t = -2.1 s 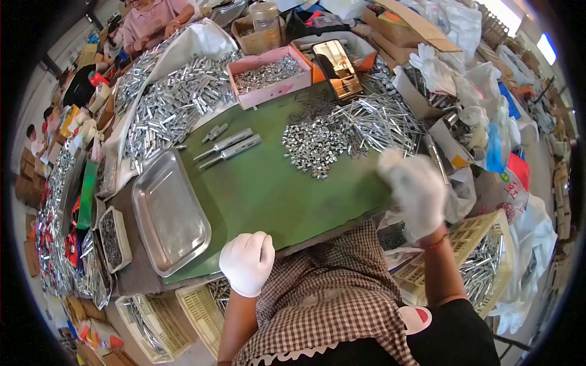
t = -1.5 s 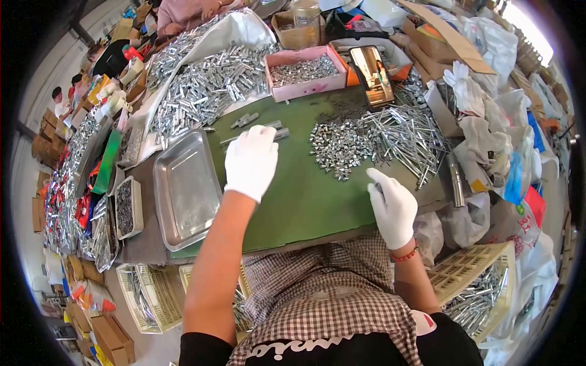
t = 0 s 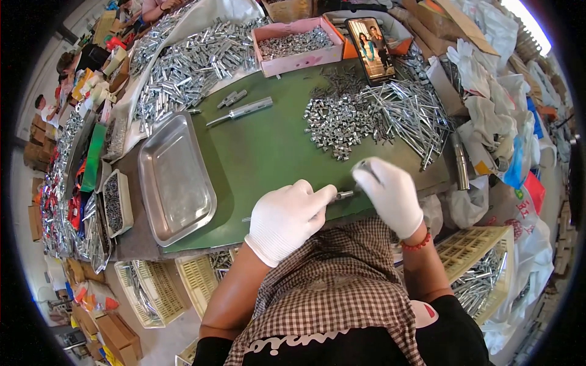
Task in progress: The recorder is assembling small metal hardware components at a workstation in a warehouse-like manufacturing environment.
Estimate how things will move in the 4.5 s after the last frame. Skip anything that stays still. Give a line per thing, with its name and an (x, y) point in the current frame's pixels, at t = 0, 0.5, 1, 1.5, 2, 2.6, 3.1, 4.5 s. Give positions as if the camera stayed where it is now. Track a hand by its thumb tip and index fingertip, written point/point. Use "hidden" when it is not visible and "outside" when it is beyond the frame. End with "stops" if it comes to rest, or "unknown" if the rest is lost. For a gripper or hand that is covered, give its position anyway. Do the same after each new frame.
silver metal cylinder with thin rod: (339, 196) (336, 194) (335, 192) (331, 195) (335, 192) (331, 195) (331, 196) (277, 219)
small gray metal pins: (366, 168) (351, 96) (361, 176) (356, 186) (352, 190) (348, 195) (346, 193) (373, 163)
left hand: (317, 206)/(327, 196) (320, 204)/(329, 194) (320, 204)/(328, 193) (320, 204)/(327, 193) (319, 204)/(327, 193) (320, 203)/(326, 193) (319, 205)/(329, 187) (334, 190)/(332, 187)
right hand: (358, 171)/(361, 171) (352, 101)/(357, 99) (350, 184)/(351, 174) (343, 189)/(346, 183) (352, 176)/(350, 175) (345, 196)/(339, 190) (344, 195)/(341, 192) (382, 141)/(363, 167)

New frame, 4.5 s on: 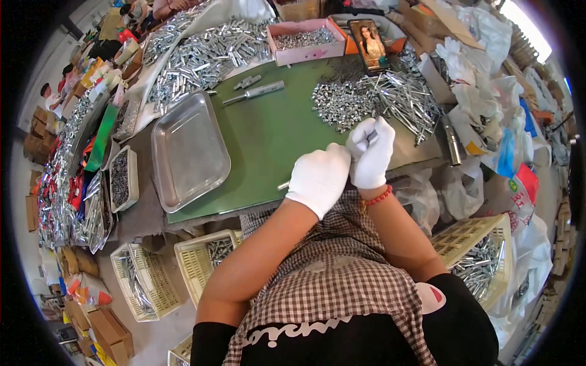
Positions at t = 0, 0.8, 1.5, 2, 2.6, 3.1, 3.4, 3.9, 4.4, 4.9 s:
silver metal cylinder with thin rod: (258, 91) (258, 91) (308, 123) (328, 157) (335, 157) (339, 161) (340, 160) (339, 159) (340, 159) (338, 166)
small gray metal pins: (372, 137) (371, 154) (360, 140) (354, 153) (358, 150) (346, 113) (321, 100) (343, 107) (337, 119) (350, 170)
left hand: (338, 164)/(336, 162) (223, 198)/(218, 186) (308, 133)/(306, 128) (323, 171)/(322, 155) (321, 170)/(330, 152) (322, 173)/(329, 163) (323, 172)/(331, 162) (323, 171)/(330, 161) (322, 173)/(329, 163) (325, 176)/(332, 166)
right hand: (380, 118)/(363, 140) (376, 133)/(360, 153) (353, 140)/(341, 131) (347, 158)/(347, 160) (350, 155)/(352, 162) (346, 116)/(347, 115) (327, 101)/(328, 101) (343, 109)/(342, 108) (339, 120)/(337, 118) (346, 170)/(348, 165)

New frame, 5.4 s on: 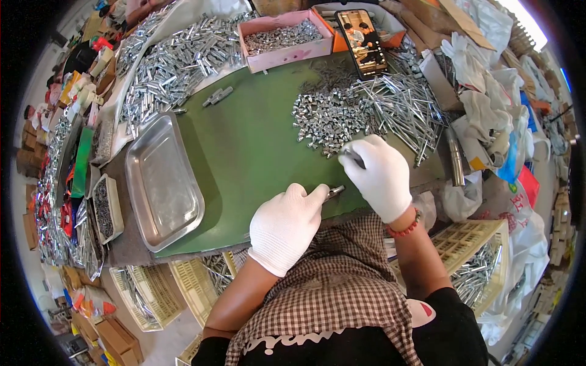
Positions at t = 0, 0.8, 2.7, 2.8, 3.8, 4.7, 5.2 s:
silver metal cylinder with thin rod: (331, 192) (328, 195) (265, 222) (257, 223) hidden hidden hidden
small gray metal pins: (354, 157) (355, 192) (369, 176) (367, 175) (351, 178) (378, 143) (426, 118)
left hand: (313, 207)/(319, 195) (313, 206)/(321, 195) (326, 199)/(319, 197) (325, 200)/(316, 197) (282, 190)/(283, 176) (311, 79)/(300, 70) (355, 116)/(359, 106)
right hand: (347, 159)/(348, 157) (343, 192)/(344, 187) (379, 151)/(360, 179) (379, 149)/(359, 176) (358, 168)/(350, 169) (386, 147)/(380, 141) (422, 116)/(416, 109)

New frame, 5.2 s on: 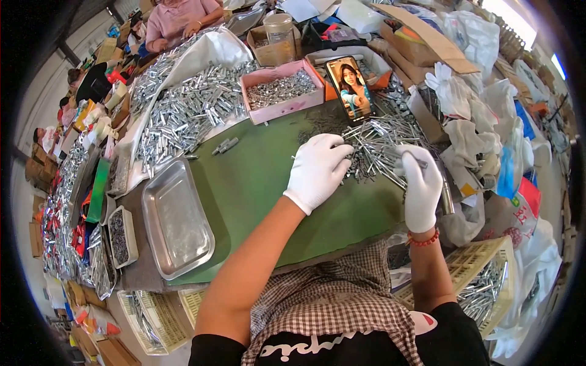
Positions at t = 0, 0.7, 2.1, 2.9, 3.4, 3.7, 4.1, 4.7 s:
left hand: (346, 161)/(350, 151) (347, 172)/(345, 170) (272, 138)/(274, 130) (288, 147)/(292, 136) (313, 154)/(311, 147) (312, 153)/(308, 152) (316, 155)/(311, 155) (315, 155)/(309, 150)
right hand: (405, 155)/(399, 149) (397, 161)/(391, 157) (273, 88)/(275, 89) (329, 138)/(326, 134) (323, 154)/(323, 149) (322, 154)/(322, 148) (326, 153)/(326, 147) (326, 151)/(326, 145)

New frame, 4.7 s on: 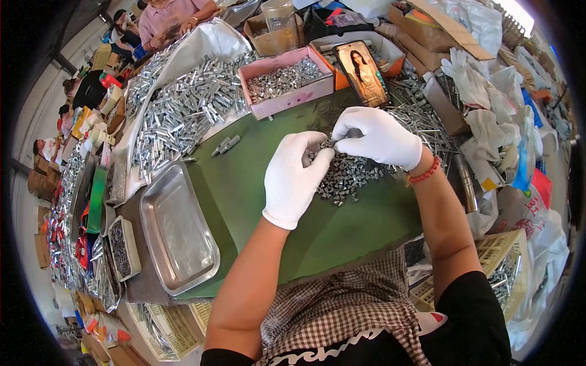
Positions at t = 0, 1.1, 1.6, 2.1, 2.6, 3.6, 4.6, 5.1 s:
bunch of small dark springs: (316, 150) (288, 148) (303, 152) (320, 155) (319, 163) (291, 144) (323, 159) (272, 138)
left hand: (328, 153)/(320, 147) (291, 146)/(294, 146) (308, 148)/(308, 139) (329, 158)/(328, 154) (327, 162)/(330, 158) (296, 138)/(297, 136) (338, 165)/(334, 162) (282, 133)/(284, 131)
right hand: (339, 148)/(339, 141) (314, 116)/(313, 115) (318, 125)/(319, 122) (341, 155)/(339, 144) (339, 123)/(335, 123) (321, 103)/(322, 102) (348, 162)/(350, 158) (342, 137)/(340, 138)

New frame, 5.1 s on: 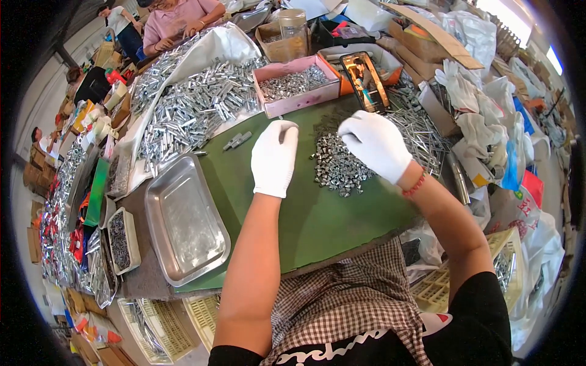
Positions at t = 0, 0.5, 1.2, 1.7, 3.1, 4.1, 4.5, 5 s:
bunch of small dark springs: (283, 135) (284, 136) (312, 141) (314, 143) (297, 143) (297, 142) (314, 138) (314, 143)
left hand: (294, 130)/(294, 129) (292, 129)/(292, 130) (322, 139)/(318, 135) (328, 142)/(323, 145) (300, 140)/(301, 136) (299, 139)/(300, 135) (321, 139)/(319, 133) (327, 143)/(323, 144)
right hand: (347, 136)/(345, 137) (313, 124)/(320, 120) (326, 130)/(329, 127) (334, 138)/(335, 136) (325, 133)/(329, 128) (323, 130)/(324, 127) (330, 132)/(333, 128) (335, 143)/(333, 139)

